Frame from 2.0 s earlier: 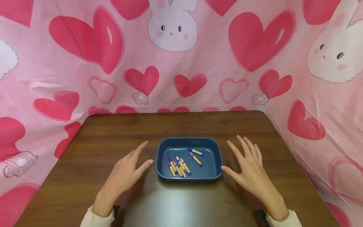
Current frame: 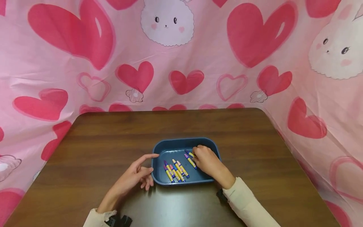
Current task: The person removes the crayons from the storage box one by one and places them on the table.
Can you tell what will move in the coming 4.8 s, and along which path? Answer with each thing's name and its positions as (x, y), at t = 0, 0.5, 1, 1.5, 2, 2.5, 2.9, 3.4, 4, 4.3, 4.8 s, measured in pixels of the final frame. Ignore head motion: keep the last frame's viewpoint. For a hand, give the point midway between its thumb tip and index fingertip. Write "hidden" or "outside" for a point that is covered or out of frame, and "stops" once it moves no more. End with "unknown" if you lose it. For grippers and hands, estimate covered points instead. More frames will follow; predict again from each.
dark blue crayon with yellow wrapper: (192, 154) (192, 155) (198, 156) (211, 154) (225, 151) (230, 156) (231, 157) stops
right hand: (195, 159) (196, 160) (200, 161) (214, 157) (228, 155) (232, 159) (232, 161) (232, 162) (232, 158) (228, 154) (215, 149)

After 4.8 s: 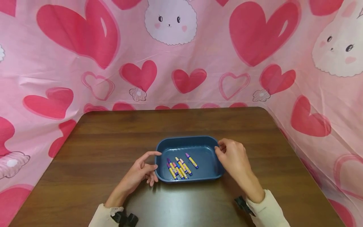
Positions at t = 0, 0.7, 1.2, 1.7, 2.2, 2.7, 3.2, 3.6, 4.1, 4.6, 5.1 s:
lilac crayon with yellow wrapper: (192, 161) (192, 161) (191, 160) (192, 160) (192, 159) (192, 157) (194, 155) (203, 154) (215, 150) (226, 147) (235, 151)
right hand: (217, 147) (200, 148) (192, 161) (193, 163) (193, 163) (195, 163) (194, 157) (204, 156) (216, 153) (227, 148) (236, 152)

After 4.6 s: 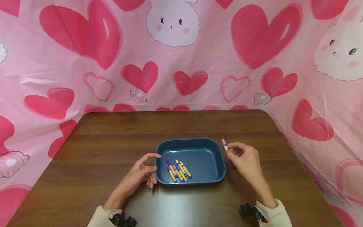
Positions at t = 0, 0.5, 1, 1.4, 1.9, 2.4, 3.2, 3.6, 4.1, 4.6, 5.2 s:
lilac crayon with yellow wrapper: (227, 149) (236, 154) (236, 158) stops
right hand: (228, 151) (237, 155) (237, 159) (236, 160) (236, 161) (236, 162) (209, 157) (188, 166) (187, 171) (190, 172) (192, 171)

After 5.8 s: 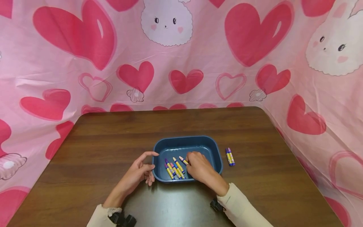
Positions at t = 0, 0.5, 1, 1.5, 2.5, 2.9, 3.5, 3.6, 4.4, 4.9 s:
pale pink crayon with yellow wrapper: (185, 162) (187, 157) (198, 153) (205, 150) (232, 148) (234, 153) (233, 156) stops
right hand: (189, 166) (189, 161) (199, 156) (208, 154) (235, 151) (237, 156) stops

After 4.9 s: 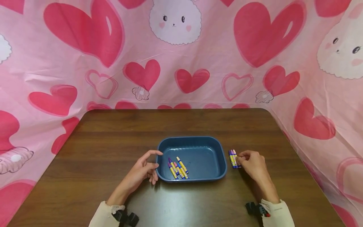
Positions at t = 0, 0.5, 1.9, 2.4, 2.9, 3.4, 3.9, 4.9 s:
right hand: (240, 159) (233, 152) (185, 159) (182, 164) (183, 166) (186, 170) stops

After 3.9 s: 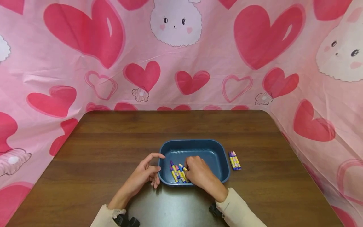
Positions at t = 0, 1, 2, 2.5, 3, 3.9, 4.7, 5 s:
cream crayon with yellow wrapper: (185, 169) (185, 166) (196, 163) (206, 160) (226, 154) (240, 159) stops
right hand: (187, 172) (188, 171) (196, 165) (207, 163) (227, 156) (242, 161) stops

